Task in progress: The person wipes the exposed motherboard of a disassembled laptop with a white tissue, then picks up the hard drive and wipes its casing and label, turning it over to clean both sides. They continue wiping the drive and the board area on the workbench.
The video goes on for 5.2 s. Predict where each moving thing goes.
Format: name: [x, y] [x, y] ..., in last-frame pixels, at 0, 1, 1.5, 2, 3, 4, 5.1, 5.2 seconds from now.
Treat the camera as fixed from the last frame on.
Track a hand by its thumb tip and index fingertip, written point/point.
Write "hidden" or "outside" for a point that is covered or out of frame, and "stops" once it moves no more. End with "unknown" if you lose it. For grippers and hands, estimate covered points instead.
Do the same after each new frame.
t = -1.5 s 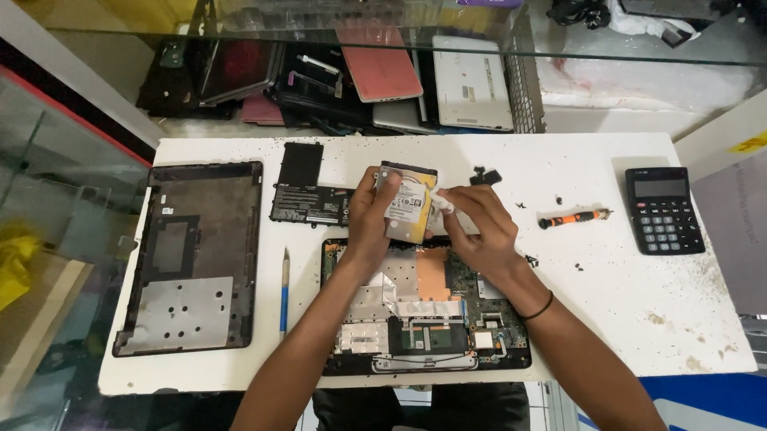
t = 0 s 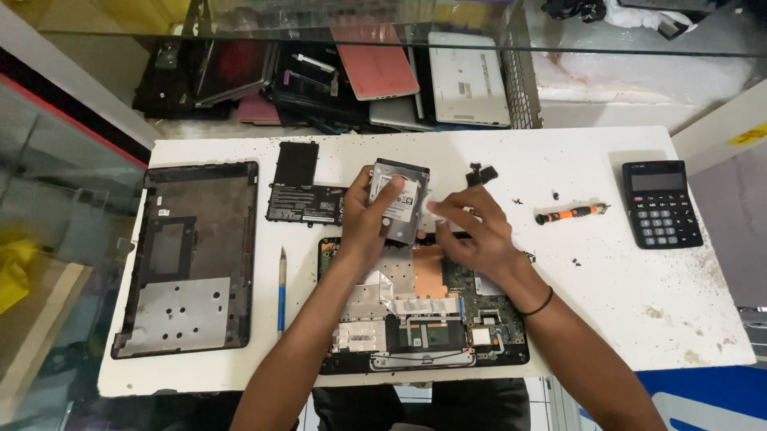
2.5-inch laptop hard drive: [398, 201] [387, 184] [388, 184] [395, 197] [409, 189] [422, 202] [389, 183] [406, 190]
crumpled white tissue: [437, 215] [445, 230] [452, 208] [433, 229] [425, 197] [415, 191] [391, 201] [399, 193]
left hand: [403, 182]/[400, 177] [375, 169]/[375, 162] [375, 171]/[371, 163] [414, 199]/[388, 152] [371, 165]/[405, 145] [382, 173]/[421, 165] [341, 169]/[378, 142] [357, 172]/[400, 149]
right hand: [442, 211]/[431, 206] [446, 224]/[433, 230] [438, 195]/[438, 199] [416, 220]/[412, 217] [433, 203]/[420, 193] [411, 224]/[404, 220] [391, 252]/[382, 219] [394, 252]/[385, 210]

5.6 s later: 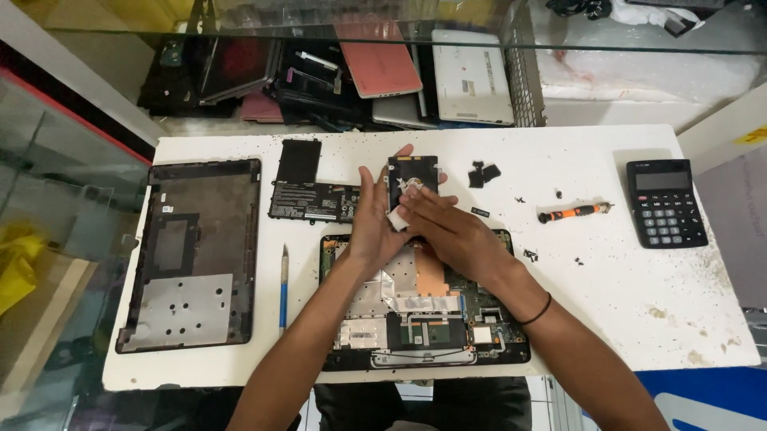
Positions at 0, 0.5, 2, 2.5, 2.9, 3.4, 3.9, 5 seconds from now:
2.5-inch laptop hard drive: [413, 192] [424, 219] [404, 190] [411, 196] [422, 218] [423, 219] [419, 211] [421, 206]
crumpled white tissue: [403, 210] [414, 195] [411, 213] [405, 221] [415, 200] [425, 193] [432, 196] [412, 209]
left hand: [350, 188]/[398, 168] [379, 183]/[426, 170] [350, 167]/[398, 147] [360, 169]/[409, 155] [383, 179]/[442, 174] [381, 175]/[433, 174] [365, 170]/[434, 166] [363, 176]/[431, 168]
right hand: [407, 233]/[399, 211] [419, 208]/[412, 202] [417, 220]/[411, 216] [413, 229]/[407, 228] [425, 207]/[413, 203] [431, 203]/[422, 199] [439, 199]/[433, 198] [419, 219]/[411, 217]

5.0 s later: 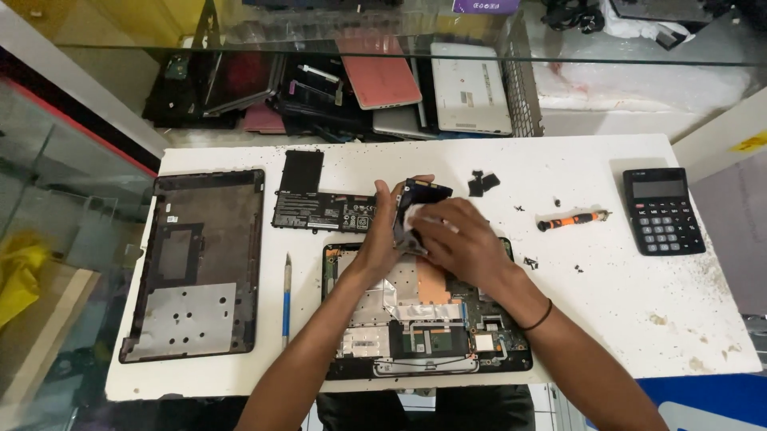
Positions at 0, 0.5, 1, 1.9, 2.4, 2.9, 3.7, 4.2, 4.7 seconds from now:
2.5-inch laptop hard drive: [422, 214] [421, 210] [427, 210] [430, 218] [410, 198] [404, 194] [415, 201] [434, 225] [425, 233]
crumpled white tissue: [413, 217] [407, 235] [404, 236] [441, 197] [421, 211] [421, 215] [437, 195] [448, 195] [442, 191]
left hand: [366, 185]/[432, 177] [370, 188]/[431, 173] [369, 191]/[431, 176] [373, 189]/[439, 177] [349, 178]/[406, 157] [341, 178]/[397, 155] [374, 176]/[415, 156] [426, 198]/[450, 179] [422, 200]/[448, 197]
right hand: [420, 227]/[413, 225] [408, 239]/[407, 243] [404, 246]/[406, 237] [445, 205]/[440, 202] [427, 219]/[420, 217] [428, 221]/[419, 221] [442, 203]/[433, 196] [453, 195]/[444, 190] [449, 202]/[441, 198]

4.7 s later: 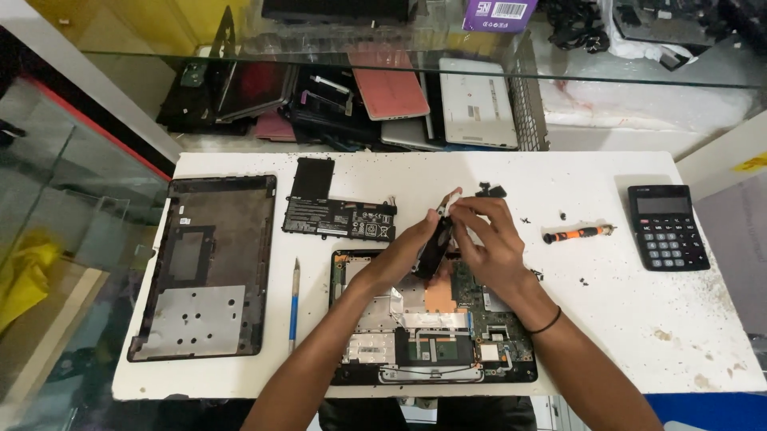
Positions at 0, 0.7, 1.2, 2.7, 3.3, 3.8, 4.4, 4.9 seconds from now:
2.5-inch laptop hard drive: [434, 242] [436, 240] [428, 233] [422, 233] [420, 233] [417, 232] [412, 227] [410, 229]
crumpled white tissue: [452, 201] [451, 212] [440, 223] [421, 255] [421, 248] [416, 263] [412, 279] [415, 276]
left hand: [433, 209]/[456, 208] [437, 211]/[456, 238] [436, 204]/[451, 195] [427, 199]/[448, 194] [424, 197]/[446, 192] [419, 193]/[442, 188] [407, 194]/[423, 176] [405, 191]/[418, 172]
right hand: [458, 213]/[451, 207] [463, 211]/[454, 206] [446, 224]/[436, 220] [427, 257]/[420, 257] [427, 256]/[420, 252] [416, 259]/[414, 252] stops

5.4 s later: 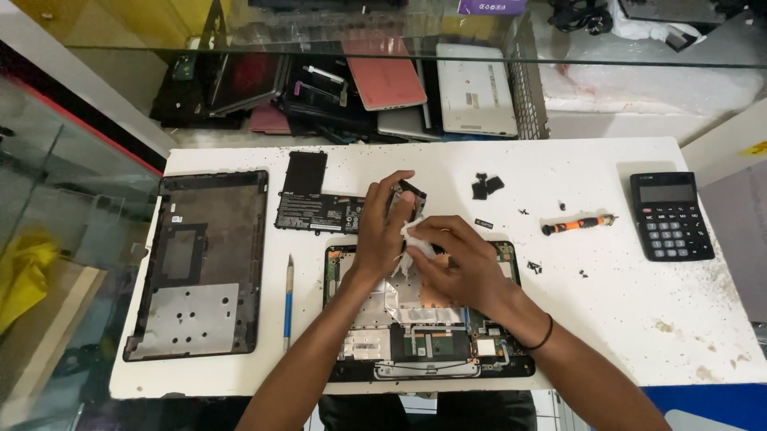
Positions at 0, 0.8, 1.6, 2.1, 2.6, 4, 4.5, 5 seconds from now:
crumpled white tissue: [415, 244] [412, 247] [414, 245] [416, 243] [410, 255] [410, 265] [421, 247] [426, 232]
left hand: [408, 192]/[413, 172] [402, 189]/[411, 176] [401, 191]/[407, 176] [407, 194]/[408, 180] [406, 194]/[416, 186] [409, 192]/[415, 212] [406, 191]/[414, 209] [405, 191]/[411, 205]
right hand: [409, 247]/[410, 231] [417, 253]/[409, 236] [419, 246]/[409, 232] [421, 246]/[414, 232] [414, 258]/[405, 250] [413, 267]/[403, 262] [426, 242]/[423, 236] [427, 236]/[424, 232]

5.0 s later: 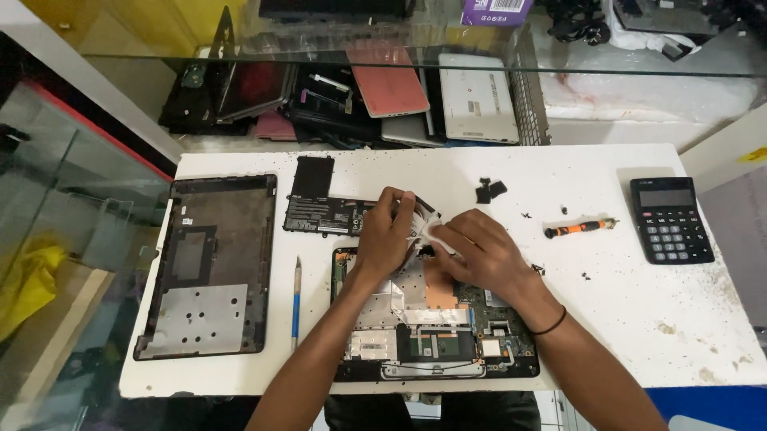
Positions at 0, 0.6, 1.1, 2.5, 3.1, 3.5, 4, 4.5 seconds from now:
2.5-inch laptop hard drive: [419, 223] [408, 216] [418, 216] [410, 199] [407, 195] [412, 197] stops
crumpled white tissue: [433, 233] [485, 206] [415, 254] [450, 235] [450, 225] [450, 227] [454, 229] [452, 219]
left hand: [412, 194]/[418, 208] [423, 192]/[417, 191] [402, 188]/[444, 192] [431, 210]/[398, 173] [424, 201]/[390, 173] [430, 203]/[398, 176] [437, 208]/[409, 187] [437, 205]/[407, 190]
right hand: [434, 238]/[431, 233] [481, 193]/[475, 183] [414, 258]/[407, 245] [438, 225]/[433, 222] [436, 219]/[435, 209] [436, 224]/[434, 214] [441, 224]/[441, 217] [441, 218]/[442, 203]

